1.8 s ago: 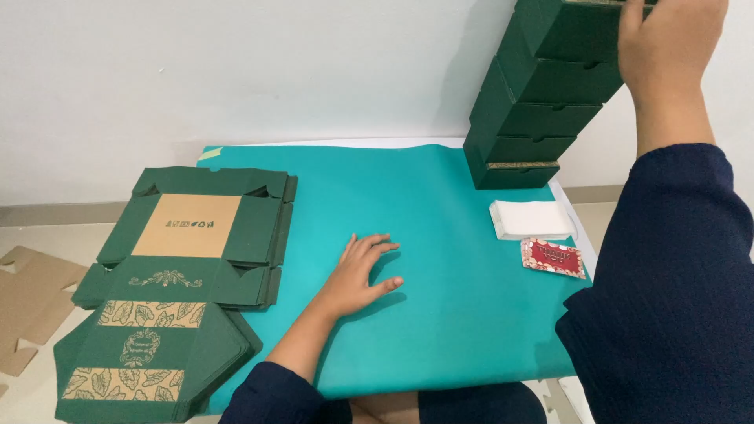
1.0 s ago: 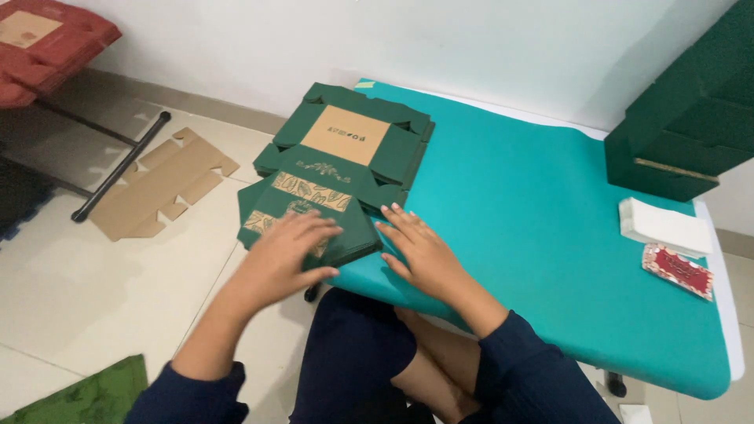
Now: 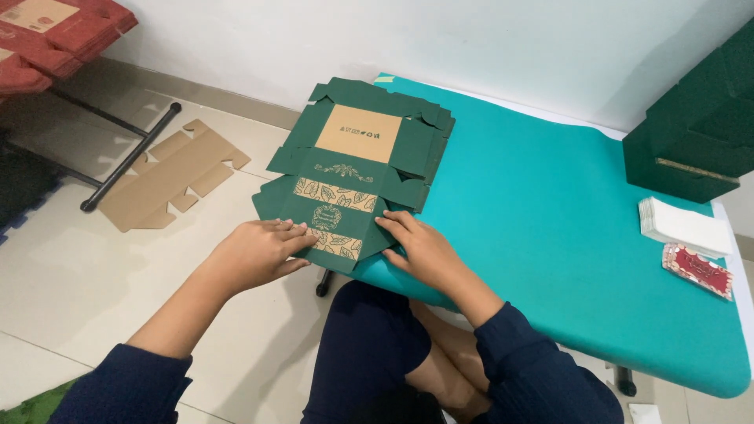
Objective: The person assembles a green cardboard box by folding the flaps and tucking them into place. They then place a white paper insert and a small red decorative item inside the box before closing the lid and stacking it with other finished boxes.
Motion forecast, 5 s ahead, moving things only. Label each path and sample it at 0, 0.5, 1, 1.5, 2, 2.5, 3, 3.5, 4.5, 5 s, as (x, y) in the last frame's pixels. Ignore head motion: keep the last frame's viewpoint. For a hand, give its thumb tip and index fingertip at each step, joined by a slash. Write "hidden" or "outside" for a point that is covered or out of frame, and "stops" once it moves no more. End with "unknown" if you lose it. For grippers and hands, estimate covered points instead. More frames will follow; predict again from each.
green cardboard box blank with brown inside: (348, 174) (379, 213) (644, 116) (555, 202) (543, 216) (546, 228) (536, 229) stops
left hand: (307, 261)/(311, 240) (326, 297)/(339, 287) (440, 232)/(385, 160) (483, 252)/(466, 240) (503, 290)/(502, 238) (531, 349)/(536, 302) (503, 345)/(510, 285) (502, 337)/(511, 286) (500, 329)/(509, 264) (497, 328)/(507, 268)
right hand: (388, 252)/(378, 221) (417, 248)/(392, 229) (739, 128)/(739, 112) (711, 153)/(720, 145) (530, 295)/(530, 277) (548, 278)/(550, 275) (530, 306)/(527, 294) (532, 306)/(530, 291) (528, 303)/(545, 272) (523, 324)/(546, 286)

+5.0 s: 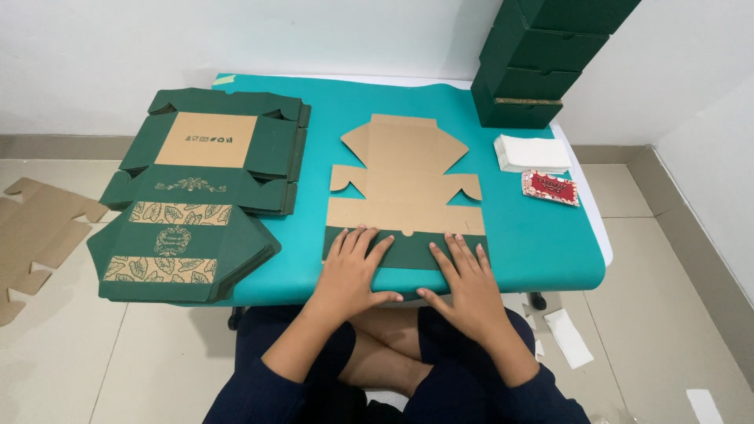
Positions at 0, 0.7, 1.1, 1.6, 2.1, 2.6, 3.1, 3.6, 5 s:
green cardboard box blank with brown inside: (405, 194) (406, 219) (405, 214) (411, 216) (412, 213) (415, 213) (435, 228) (418, 205) (411, 207)
left hand: (398, 301)/(391, 240) (422, 342)/(435, 322) (420, 307)/(400, 248) (409, 314)/(399, 249) (413, 319)/(401, 248) (372, 259)/(328, 219) (358, 258)/(352, 248) (353, 208)/(337, 193) (396, 304)/(387, 258)
right hand: (418, 288)/(429, 245) (485, 267)/(469, 251) (433, 218)/(431, 203) (422, 263)/(420, 261) (466, 257)/(462, 256) (463, 261)/(488, 236) (495, 270)/(522, 240) (431, 268)/(432, 243) (422, 277)/(416, 263)

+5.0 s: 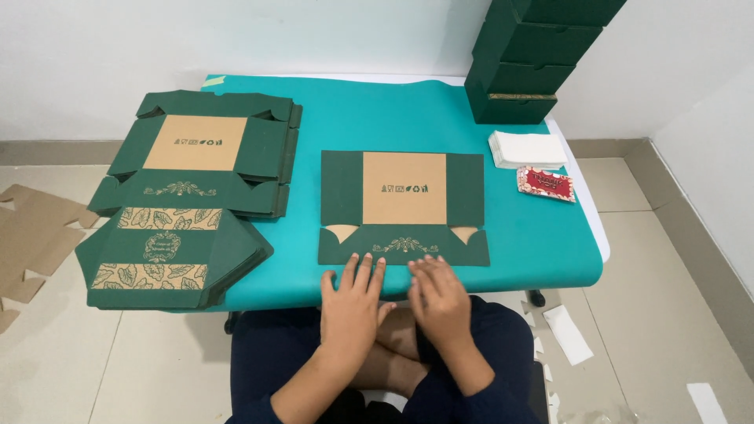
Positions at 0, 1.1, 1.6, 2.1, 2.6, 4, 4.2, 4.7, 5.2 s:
green cardboard box blank with brown inside: (404, 206) (434, 206) (411, 233) (400, 229) (400, 229) (402, 227) (404, 225) (407, 222) (405, 218)
left hand: (391, 305)/(381, 259) (375, 332)/(359, 270) (303, 302)/(304, 284) (293, 270)/(289, 257) (312, 291)/(308, 260) (317, 287)/(328, 266) (324, 291)/(327, 264) (380, 327)/(370, 282) (418, 303)/(418, 257)
right hand: (416, 277)/(410, 263) (481, 270)/(471, 269) (396, 300)/(383, 271) (353, 321)/(350, 295) (319, 285)/(314, 268) (357, 276)/(348, 264) (403, 282)/(395, 264) (419, 296)/(400, 270) (427, 249)/(433, 228)

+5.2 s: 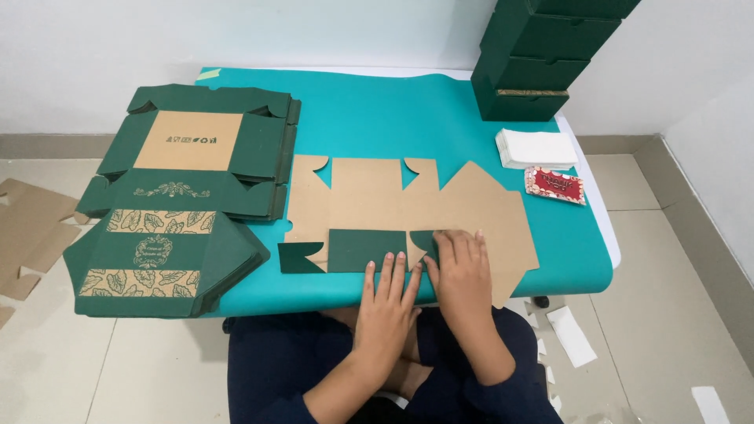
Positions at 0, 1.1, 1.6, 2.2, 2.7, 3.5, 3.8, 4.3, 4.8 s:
green cardboard box blank with brown inside: (406, 221) (400, 222) (402, 219) (416, 213) (394, 194) (408, 194) (407, 192) (408, 194) (410, 199)
left hand: (419, 310)/(421, 263) (445, 329)/(458, 259) (446, 329)/(457, 258) (443, 320)/(435, 259) (393, 259)/(365, 229) (369, 280)/(371, 269) (369, 282)/(370, 270) (369, 282)/(369, 270) (436, 314)/(432, 278)
right hand: (429, 255)/(436, 234) (483, 264)/(483, 259) (516, 270)/(509, 268) (530, 276)/(515, 264) (399, 298)/(401, 296) (379, 294)/(377, 282) (424, 290)/(420, 282) (393, 294)/(389, 285) (444, 286)/(437, 282)

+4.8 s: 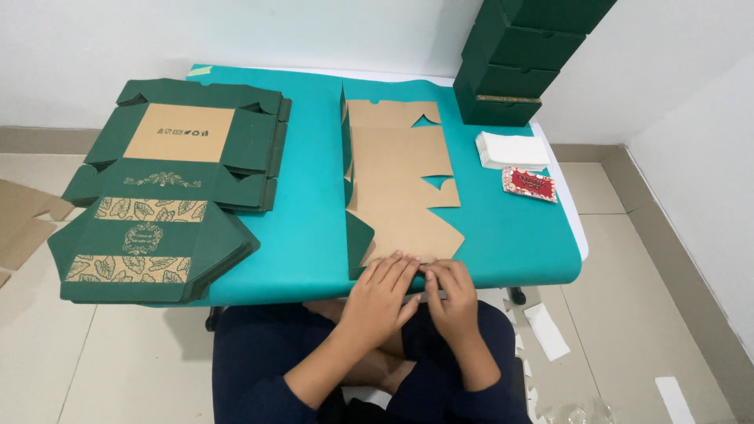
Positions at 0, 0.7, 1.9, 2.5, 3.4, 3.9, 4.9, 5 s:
green cardboard box blank with brown inside: (398, 188) (384, 255) (410, 230) (412, 230) (412, 226) (409, 221) stops
left hand: (422, 296)/(419, 262) (294, 318)/(309, 324) (314, 259)/(307, 255) (341, 294)/(308, 251) (372, 327)/(358, 261) (382, 327)/(371, 260) (375, 297)/(373, 260) (388, 316)/(372, 260)
right hand: (430, 270)/(424, 267) (393, 312)/(375, 301) (343, 287)/(347, 258) (355, 291)/(345, 264) (389, 306)/(371, 267) (400, 251)/(409, 222) (398, 295)/(393, 265) (410, 309)/(403, 266)

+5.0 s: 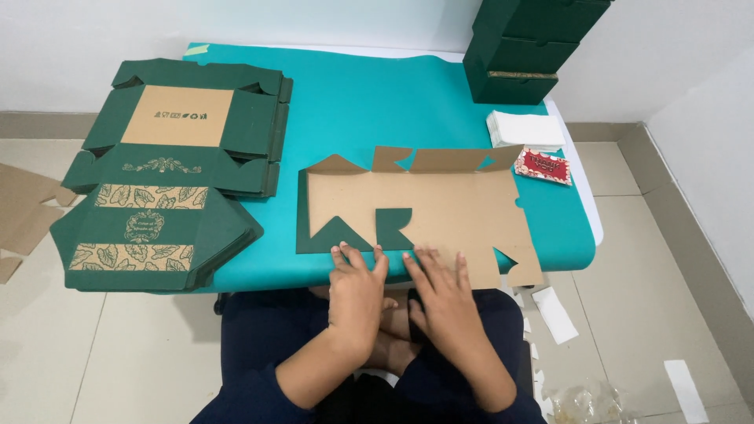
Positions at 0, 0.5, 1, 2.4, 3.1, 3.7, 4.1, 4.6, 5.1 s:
green cardboard box blank with brown inside: (415, 207) (412, 201) (414, 201) (410, 204) (411, 202) (408, 198) (397, 148) (386, 144) (386, 150)
left hand: (393, 304)/(376, 248) (397, 305)/(376, 249) (397, 302)/(377, 251) (486, 315)/(495, 245) (488, 245)/(484, 198) (460, 238)/(463, 200) (431, 186)/(433, 179) (431, 185)/(431, 175) (437, 189)/(438, 178)
right hand: (415, 299)/(408, 256) (446, 234)/(461, 215) (426, 253)/(420, 245) (521, 260)/(528, 224) (507, 236)/(529, 220) (528, 235)/(528, 230) (483, 195)/(483, 182) (469, 182)/(466, 174) (469, 181)/(465, 174)

